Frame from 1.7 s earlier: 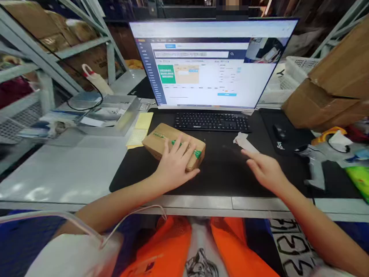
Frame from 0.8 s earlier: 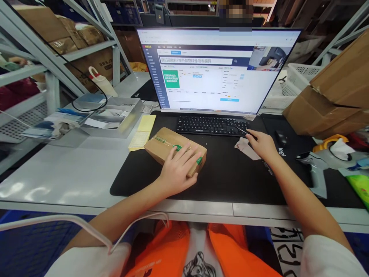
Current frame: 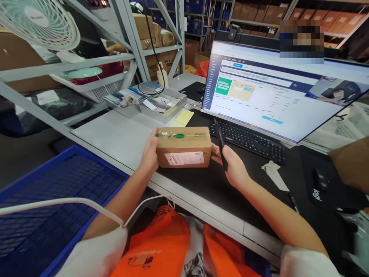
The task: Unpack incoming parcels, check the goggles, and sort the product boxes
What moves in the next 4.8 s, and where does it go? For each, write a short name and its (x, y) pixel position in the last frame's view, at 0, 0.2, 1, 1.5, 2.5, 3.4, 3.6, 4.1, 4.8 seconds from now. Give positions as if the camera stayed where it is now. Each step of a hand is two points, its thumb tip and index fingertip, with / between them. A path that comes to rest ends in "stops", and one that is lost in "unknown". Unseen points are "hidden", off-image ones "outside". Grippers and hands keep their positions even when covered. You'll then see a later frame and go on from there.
small brown cardboard parcel: (184, 147) (202, 151) (205, 150) (205, 150) (204, 150) (221, 158) (217, 155) (214, 151) (214, 151)
black utility knife: (221, 145) (232, 162) (232, 179) (244, 160) (244, 164) (254, 156) (227, 156) (201, 150) (233, 161)
right hand: (222, 146)/(217, 155) (237, 175)/(228, 180) (240, 182)/(241, 180) (253, 165)/(254, 164) (251, 168)/(252, 166) (258, 156)/(253, 162) (237, 164)/(234, 157) (213, 161)/(210, 155) (243, 174)/(245, 166)

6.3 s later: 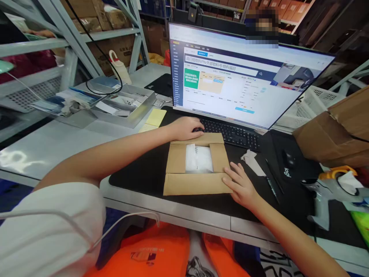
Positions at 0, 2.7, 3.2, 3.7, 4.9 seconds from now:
small brown cardboard parcel: (197, 164) (155, 139) (203, 151) (206, 168) (241, 115)
left hand: (203, 133)/(203, 133) (146, 171)/(144, 150) (181, 149)/(188, 142) (180, 146)/(192, 148) (182, 154)/(188, 150)

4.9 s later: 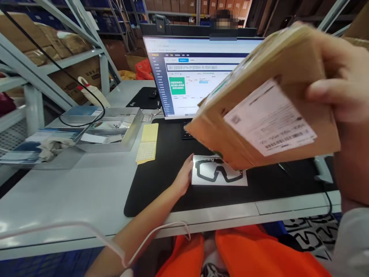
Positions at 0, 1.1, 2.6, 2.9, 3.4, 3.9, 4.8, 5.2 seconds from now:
small brown cardboard parcel: (268, 104) (52, 190) (81, 184) stops
frosted white plastic pouch: hidden (252, 159) (258, 144) (237, 148) (247, 138) (237, 119) (206, 102) (207, 110)
silver box sleeve with goggles picture: (220, 171) (210, 171) (152, 173) stops
left hand: (193, 159)/(195, 154) (100, 203)/outside (161, 188)/(145, 182) (226, 164)/(215, 147) (239, 147)/(234, 143) (228, 136)/(221, 133) (204, 119)/(195, 119) (209, 121)/(203, 121)
right hand: (304, 91)/(296, 45) (226, 187)/(214, 158) (261, 123)/(258, 130) (283, 102)/(264, 114) (294, 98)/(276, 113) (255, 113)/(251, 123) (239, 131)/(243, 143) (240, 130)/(244, 141)

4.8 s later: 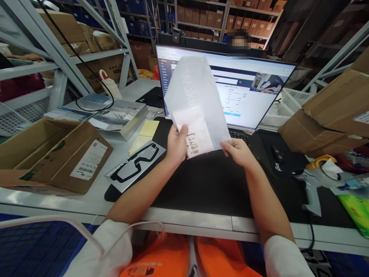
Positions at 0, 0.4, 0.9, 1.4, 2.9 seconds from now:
frosted white plastic pouch: (196, 109) (198, 117) (209, 111) (209, 134) (219, 169)
gray barcode scanner: (311, 192) (311, 192) (311, 192) (337, 191) (309, 194)
left hand: (189, 124)/(185, 123) (195, 126)/(193, 126) (201, 132)/(203, 132) (203, 136)/(205, 137) (218, 160)/(218, 158)
right hand: (222, 141)/(227, 154) (225, 141)/(229, 152) (316, 183)/(327, 191) (325, 196)/(320, 196) (264, 176)/(265, 171)

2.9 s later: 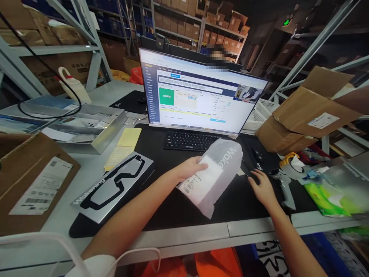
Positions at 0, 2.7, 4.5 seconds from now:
silver box sleeve with goggles picture: (114, 187) (114, 187) (186, 173)
left hand: (212, 168)/(210, 165) (101, 192)/(97, 183) (180, 195)/(166, 152)
right hand: (251, 177)/(251, 172) (308, 192)/(295, 184) (214, 169)/(206, 167)

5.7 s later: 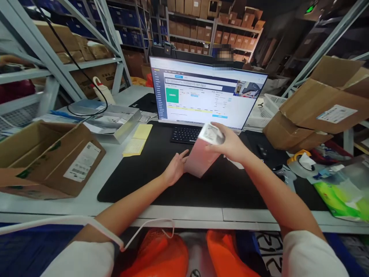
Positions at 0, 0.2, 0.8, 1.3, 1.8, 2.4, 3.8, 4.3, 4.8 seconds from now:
silver box sleeve with goggles picture: (204, 150) (199, 150) (197, 151) (200, 146) (197, 148) (184, 147) (162, 147) (139, 150) (138, 151)
black Wakening product box: hidden hidden hidden hidden hidden hidden (204, 166) (206, 170) (209, 172)
left hand: (179, 151)/(189, 150) (179, 155)/(190, 153) (181, 155)/(188, 154) (181, 159)/(188, 153) (187, 176)/(182, 149) (180, 157)/(184, 150) (123, 148)/(140, 131) (133, 162)/(128, 134) (150, 180)/(146, 170)
right hand: (205, 149)/(210, 124) (194, 155)/(194, 124) (196, 158)/(192, 121) (198, 151)/(199, 111) (201, 152)/(199, 112) (189, 116)/(187, 115) (202, 181)/(204, 154) (213, 184)/(212, 163) (218, 173)/(214, 162)

